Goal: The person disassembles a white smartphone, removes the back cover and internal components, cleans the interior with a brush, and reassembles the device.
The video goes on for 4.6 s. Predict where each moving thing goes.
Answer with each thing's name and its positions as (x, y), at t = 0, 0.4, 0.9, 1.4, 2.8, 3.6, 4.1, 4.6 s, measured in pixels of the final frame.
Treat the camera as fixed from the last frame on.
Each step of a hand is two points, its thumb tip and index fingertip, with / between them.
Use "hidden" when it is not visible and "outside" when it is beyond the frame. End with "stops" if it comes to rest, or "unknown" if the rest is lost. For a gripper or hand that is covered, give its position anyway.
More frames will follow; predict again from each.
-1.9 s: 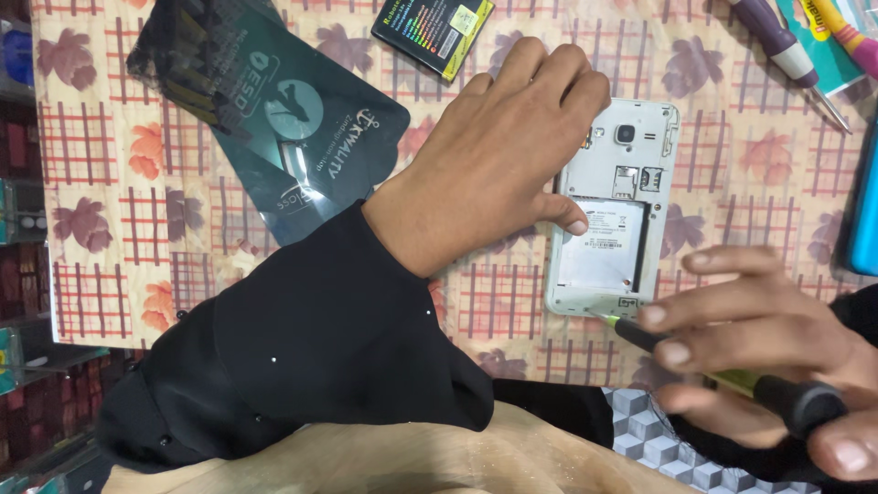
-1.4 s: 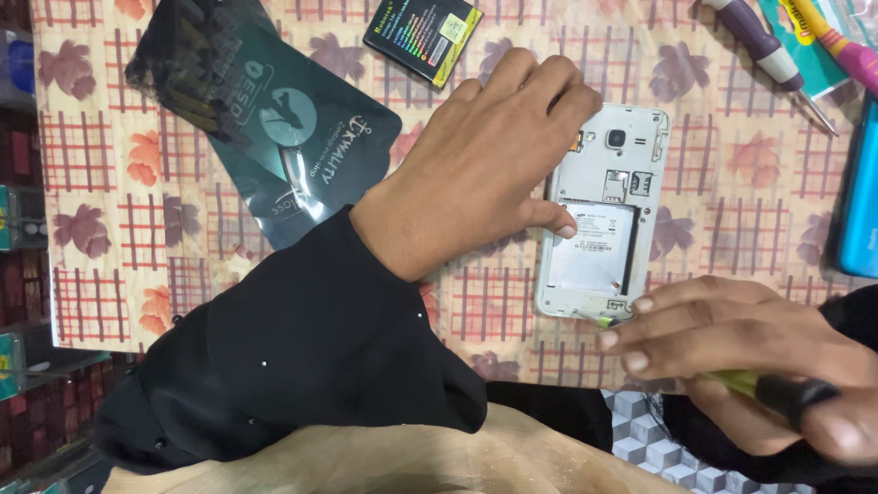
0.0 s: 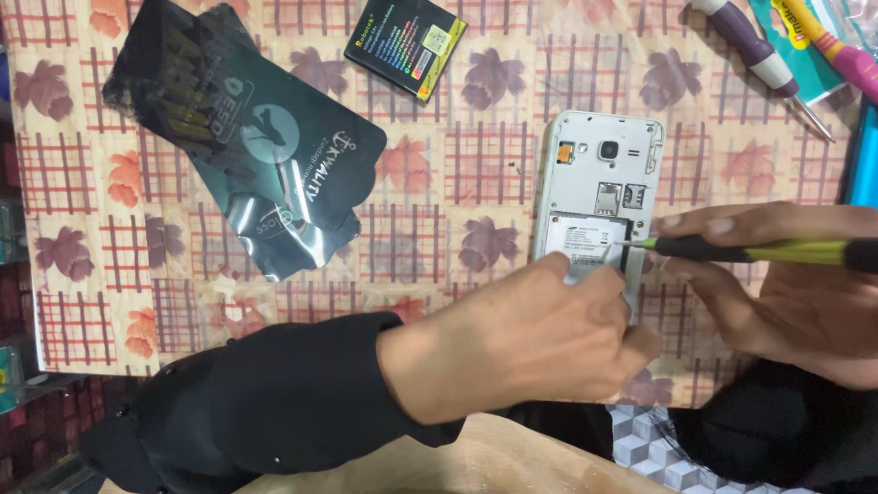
green and black screwdriver: (761, 251) (755, 257) (751, 253) (749, 248) (686, 348) (634, 382) (659, 377) (658, 380)
left hand: (632, 377)/(600, 331) (604, 343)/(589, 326) (599, 355)/(599, 325) (546, 211)/(575, 170) (578, 257)/(615, 193) stops
right hand: (683, 284)/(708, 231) (670, 280)/(686, 249) (671, 283)/(698, 234) (664, 273)/(716, 212) (712, 391)/(634, 343) (706, 408)/(608, 337) (743, 410)/(644, 374) (725, 433)/(673, 397)

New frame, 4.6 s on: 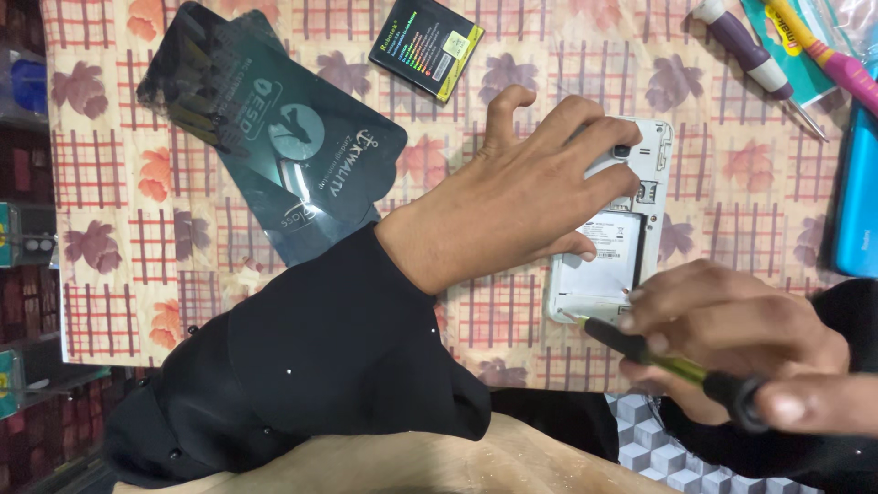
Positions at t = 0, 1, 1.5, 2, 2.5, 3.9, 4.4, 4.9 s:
white smartphone body: (612, 224) (612, 223) (610, 222) (614, 224) (619, 234) (605, 216) (594, 211) (594, 209)
green and black screwdriver: (668, 362) (669, 358) (672, 365) (673, 362) (685, 367) (745, 219) (739, 223) (736, 225)
left hand: (582, 254)/(622, 190) (581, 254)/(624, 189) (580, 253)/(622, 193) (584, 251)/(624, 196) (589, 246)/(609, 222) (566, 299)/(570, 293) (623, 347)/(609, 325) (630, 351)/(614, 325)
right hand: (733, 411)/(683, 377) (650, 394)/(759, 382) (712, 389)/(670, 351) (654, 385)/(676, 356) (681, 379)/(705, 358) (686, 239)/(846, 218) (666, 251)/(807, 203) (670, 255)/(769, 204)

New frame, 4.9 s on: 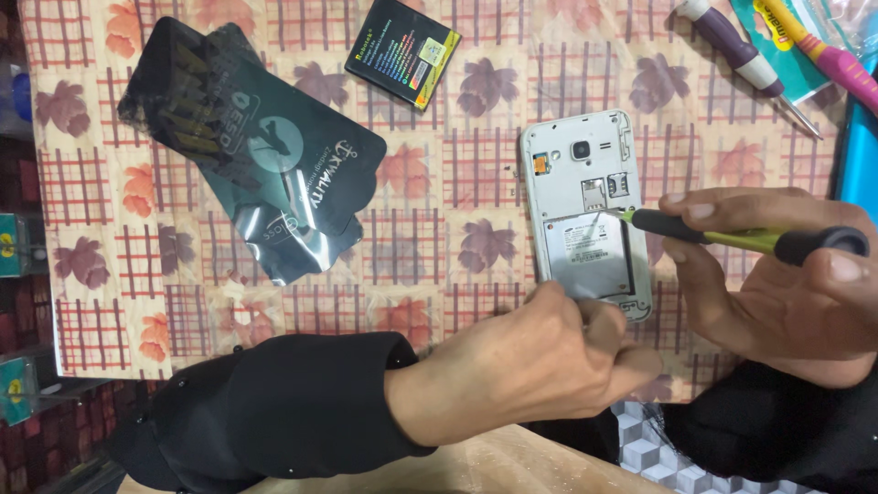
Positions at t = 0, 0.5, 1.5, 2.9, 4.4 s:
green and black screwdriver: (733, 236) (715, 248) (720, 242) (736, 232) (761, 361)
left hand: (625, 364)/(609, 337) (570, 332)/(589, 319) (587, 323)/(593, 309) (488, 176)/(521, 128) (579, 344)/(612, 199)
right hand: (666, 263)/(764, 219) (661, 261)/(768, 223) (668, 248)/(768, 200) (663, 226)/(837, 203) (717, 363)/(699, 320)

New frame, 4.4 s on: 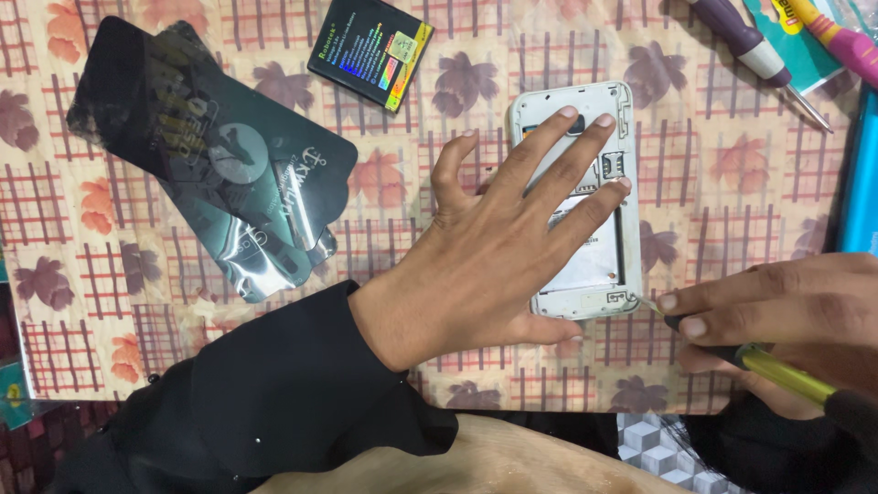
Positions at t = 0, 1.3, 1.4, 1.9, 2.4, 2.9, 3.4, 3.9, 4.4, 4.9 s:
white smartphone body: (590, 213) (584, 209) (584, 209) (582, 208) (583, 208) (583, 207) (583, 206) (587, 206) (566, 197) (555, 202)
green and black screwdriver: (771, 366) (763, 350) (762, 366) (765, 360) (772, 370) (772, 374) (774, 368) (769, 381) (705, 328) outside
left hand: (574, 350)/(609, 195) (573, 353)/(607, 194) (571, 348)/(608, 192) (568, 350)/(606, 194) (572, 353)/(610, 195) (571, 353)/(612, 192) (573, 350)/(614, 192) (567, 346)/(610, 194) (599, 311)/(605, 286) (597, 292)/(604, 294)
right hand: (723, 365)/(703, 323) (723, 356)/(753, 347) (717, 354)/(749, 346) (709, 361)/(751, 335) (728, 386)/(728, 362) (712, 355)/(742, 349) (718, 366)/(759, 356) (724, 408)/(728, 365) (794, 350)/(699, 319) (799, 232)/outside

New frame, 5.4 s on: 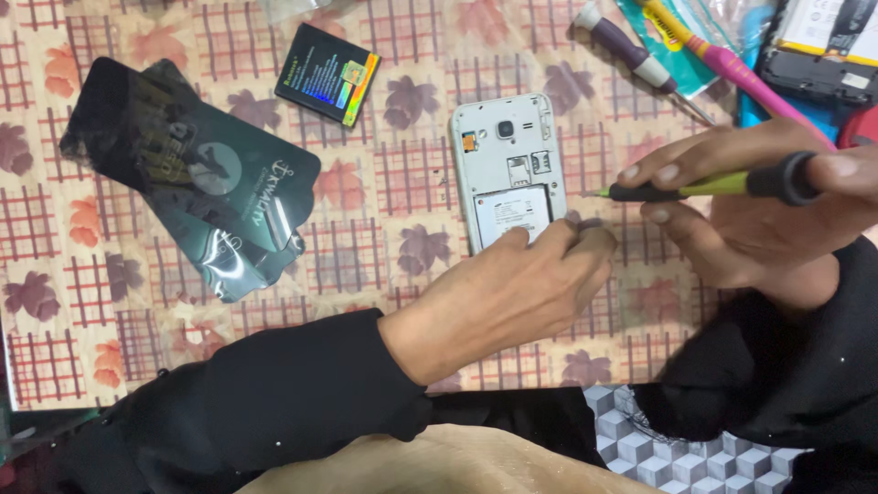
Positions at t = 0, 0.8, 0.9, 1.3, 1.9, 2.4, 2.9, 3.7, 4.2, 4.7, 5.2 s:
white smartphone body: (510, 193) (513, 198) (511, 201) (519, 204) (528, 221) (539, 240) (542, 238) (567, 253) (572, 248) (577, 255) (571, 278)
green and black screwdriver: (711, 185) (658, 192) (675, 194) (688, 239) (654, 321) (722, 223) (709, 175) hidden hidden hidden hidden
left hand: (557, 276)/(576, 239) (565, 272)/(551, 264) (568, 270)/(558, 255) (458, 187)/(461, 162) (424, 166)/(435, 157) (522, 258)/(514, 126) (519, 261)/(511, 146) (556, 269)/(548, 145) (539, 268)/(548, 140) (530, 204)/(567, 116) (520, 219)/(559, 130)
right hand: (656, 201)/(808, 161) (621, 213)/(739, 155) (634, 208)/(770, 158) (644, 248)/(777, 199) (739, 298)/(657, 302) (703, 218)/(724, 195) (685, 191)/(709, 155) (581, 272)/(598, 138) (588, 269)/(603, 132) (587, 280)/(621, 135) (606, 330)/(621, 172)

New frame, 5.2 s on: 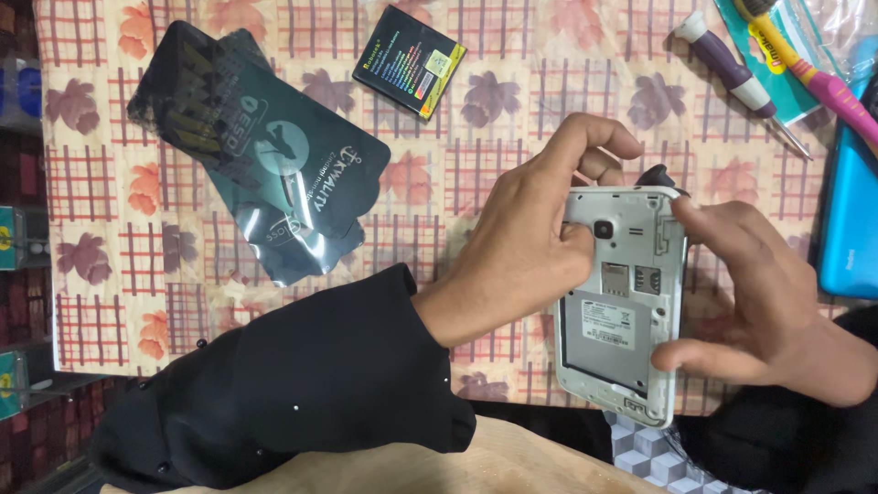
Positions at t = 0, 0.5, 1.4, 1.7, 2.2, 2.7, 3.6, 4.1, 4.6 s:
white smartphone body: (620, 298) (622, 266) (636, 272) (640, 274) (629, 269) (636, 268) (773, 268) (768, 230) (692, 202)
copper-backed phone display panel: hidden hidden hidden hidden hidden hidden (647, 249) (567, 117) (425, 38)
left hand: (574, 231)/(632, 143) (595, 286)/(656, 147) (577, 265)/(683, 165) (584, 269)/(669, 164) (576, 258)/(638, 182) (586, 306)/(616, 135) (608, 207)/(624, 152) (523, 54)/(526, 21) outside
right hand: (648, 355)/(689, 194) (637, 279)/(683, 140) (633, 283)/(701, 170) (643, 282)/(709, 176) (635, 273)/(696, 170) (655, 271)/(708, 170) (765, 270)/(796, 176) (790, 233)/(782, 189) (712, 200)/(771, 102)

